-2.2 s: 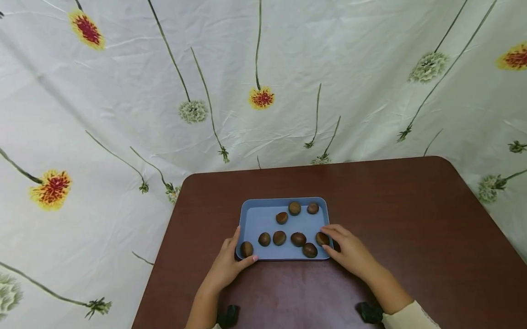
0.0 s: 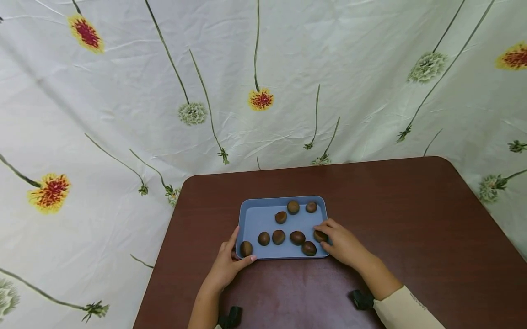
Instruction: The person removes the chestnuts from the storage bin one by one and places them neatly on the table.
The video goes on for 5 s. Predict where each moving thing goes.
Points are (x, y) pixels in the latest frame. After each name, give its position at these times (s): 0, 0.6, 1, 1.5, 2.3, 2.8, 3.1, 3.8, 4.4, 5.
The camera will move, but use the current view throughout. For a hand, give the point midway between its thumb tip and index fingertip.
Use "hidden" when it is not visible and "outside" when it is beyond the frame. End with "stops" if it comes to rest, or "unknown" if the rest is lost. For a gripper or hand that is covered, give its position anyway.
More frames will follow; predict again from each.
brown chestnut: (320, 236) (321, 235) (322, 230) (332, 224) (338, 229) stops
right hand: (307, 234) (306, 235) (308, 229) (318, 223) (325, 227) (325, 228) (325, 227) (329, 223) (320, 230) (306, 237)

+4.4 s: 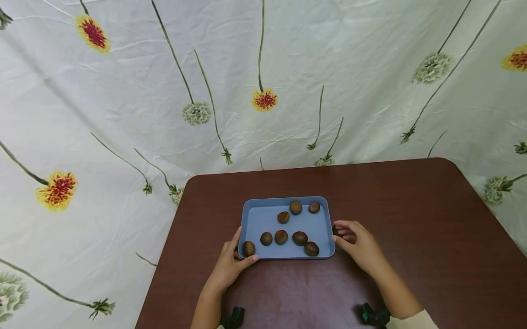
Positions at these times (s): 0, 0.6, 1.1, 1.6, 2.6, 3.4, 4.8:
brown chestnut: (311, 249) (311, 249) (311, 249) (310, 249) (312, 245) (312, 244) (347, 227)
right hand: (322, 230) (309, 238) (301, 242) (300, 244) (298, 243) (298, 242) (334, 224)

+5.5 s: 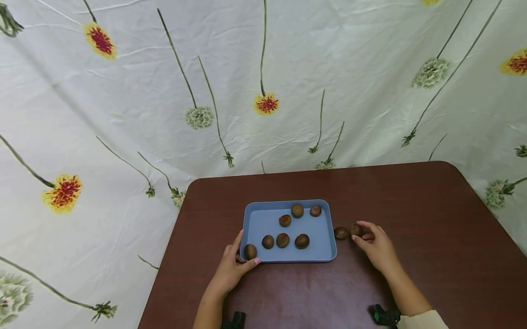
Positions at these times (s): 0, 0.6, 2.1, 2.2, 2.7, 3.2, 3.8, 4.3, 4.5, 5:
right hand: (344, 229) (344, 227) (346, 228) (346, 227) (349, 223) (336, 225) (315, 232) (300, 237) (296, 237) (293, 241)

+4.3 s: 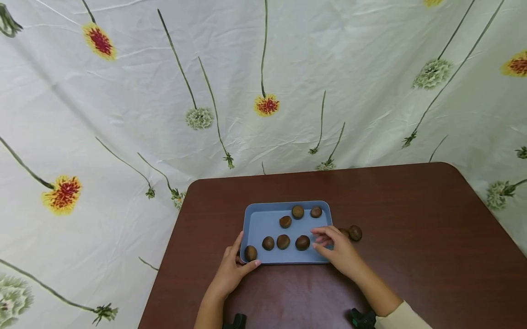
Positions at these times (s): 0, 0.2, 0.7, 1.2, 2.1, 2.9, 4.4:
brown chestnut: (302, 242) (302, 242) (302, 242) (303, 243) (302, 245) (304, 242) (341, 231)
right hand: (301, 238) (296, 238) (293, 242) (292, 243) (290, 244) (293, 242) (330, 230)

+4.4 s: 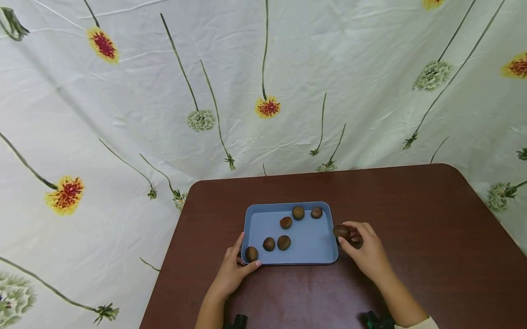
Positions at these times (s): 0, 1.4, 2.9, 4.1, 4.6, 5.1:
brown chestnut: (342, 232) (371, 232) (371, 234) hidden (372, 235) (372, 235)
right hand: (331, 231) (362, 230) (360, 231) (347, 230) (329, 236) (306, 241)

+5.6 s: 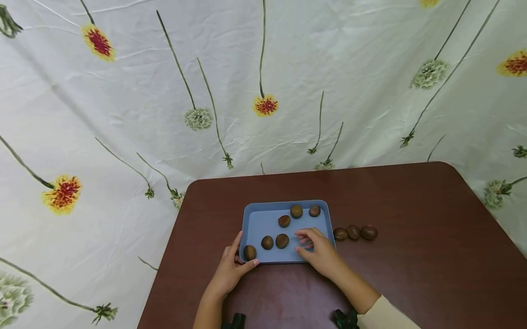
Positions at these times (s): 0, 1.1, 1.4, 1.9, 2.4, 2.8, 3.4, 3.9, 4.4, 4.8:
brown chestnut: (282, 240) (282, 241) (283, 242) (284, 241) (286, 238) (290, 231) (311, 223) (341, 223) (371, 227) (388, 233)
right hand: (284, 240) (271, 240) (271, 242) (273, 241) (275, 237) (279, 230) (299, 222) (326, 220) (357, 223) (375, 228)

